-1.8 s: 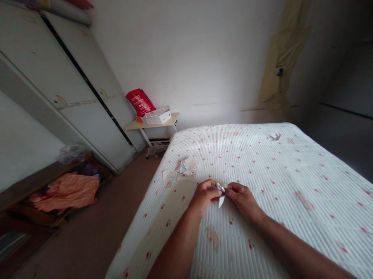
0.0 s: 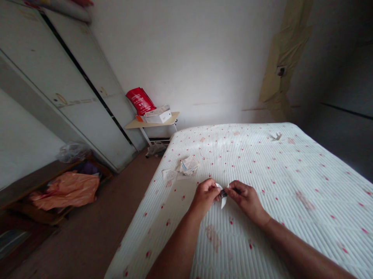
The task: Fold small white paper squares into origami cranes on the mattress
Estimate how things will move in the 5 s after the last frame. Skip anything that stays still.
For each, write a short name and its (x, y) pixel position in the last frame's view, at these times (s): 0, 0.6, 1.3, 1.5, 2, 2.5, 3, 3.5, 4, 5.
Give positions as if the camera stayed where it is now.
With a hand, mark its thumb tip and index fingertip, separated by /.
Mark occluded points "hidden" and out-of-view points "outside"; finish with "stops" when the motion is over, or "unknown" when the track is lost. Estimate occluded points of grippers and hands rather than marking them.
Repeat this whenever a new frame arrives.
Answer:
left hand: (221, 189)/(217, 191) (223, 190)/(219, 192) (224, 191)/(223, 190) (223, 190)/(223, 192) (220, 187)/(220, 192) (216, 187)/(221, 185) (216, 188)/(221, 192) (217, 190)/(220, 192) (220, 192)/(222, 192) (221, 186)/(221, 189)

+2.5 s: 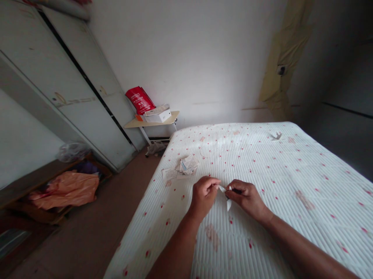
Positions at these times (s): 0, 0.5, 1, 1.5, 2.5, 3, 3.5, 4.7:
left hand: (216, 186)/(221, 184) (216, 187)/(221, 191) (217, 189)/(219, 192) (220, 191)/(221, 191) (220, 186)/(221, 189) (222, 187)/(222, 189) stops

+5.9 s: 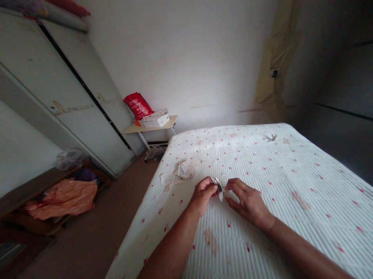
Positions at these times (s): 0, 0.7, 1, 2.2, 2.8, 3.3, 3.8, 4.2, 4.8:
white folded paper crane: (219, 190) (223, 196) (226, 192) (225, 195) stops
left hand: (218, 187)/(219, 187) (223, 194)/(225, 194) (225, 196)/(225, 185) (223, 202)/(225, 205) (220, 204)/(224, 203) (226, 200)/(224, 203) (223, 203)/(223, 207) (222, 203)/(223, 205) (219, 203)/(227, 198)
right hand: (230, 196)/(226, 190) (232, 193)/(229, 197) (232, 199)/(234, 203) (237, 205)/(227, 201) (236, 205)/(229, 202) (235, 207)/(231, 205) (237, 206)/(227, 201) stops

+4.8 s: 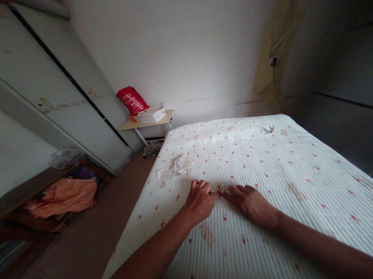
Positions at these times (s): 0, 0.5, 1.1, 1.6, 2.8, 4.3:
left hand: (215, 198)/(224, 192) (213, 197)/(222, 195) (217, 194)/(219, 198) (216, 193)/(216, 198) (217, 192)/(218, 197) (216, 191)/(219, 194)
right hand: (231, 200)/(223, 194) (230, 188)/(220, 180) (223, 194)/(221, 196) (223, 192)/(222, 195) (223, 193)/(222, 196) (227, 191)/(227, 194)

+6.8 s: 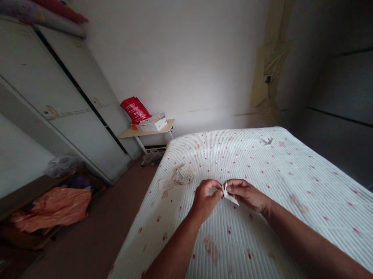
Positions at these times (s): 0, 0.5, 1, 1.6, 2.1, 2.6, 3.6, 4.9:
white folded paper crane: (228, 195) (226, 192) (226, 195) (224, 193) (221, 191) (221, 194) (221, 197) (222, 193)

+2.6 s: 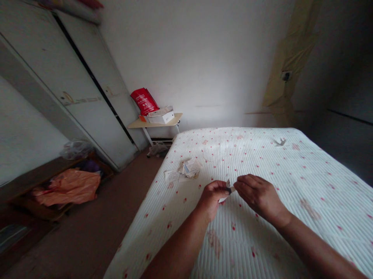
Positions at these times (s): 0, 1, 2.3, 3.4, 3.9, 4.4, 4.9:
white folded paper crane: (228, 191) (228, 193) (229, 189) (232, 198) (231, 198) (230, 189) (233, 187)
left hand: (229, 194)/(228, 188) (233, 189)/(230, 191) (230, 190)/(231, 190) (234, 198)/(235, 188) (236, 202)/(236, 194) (228, 189)/(229, 176) (231, 190)/(235, 178)
right hand: (239, 188)/(235, 188) (235, 187)/(233, 188) (238, 191)/(234, 187) (237, 201)/(232, 199) (234, 203)/(231, 203) (240, 192)/(238, 187) (239, 193)/(236, 193)

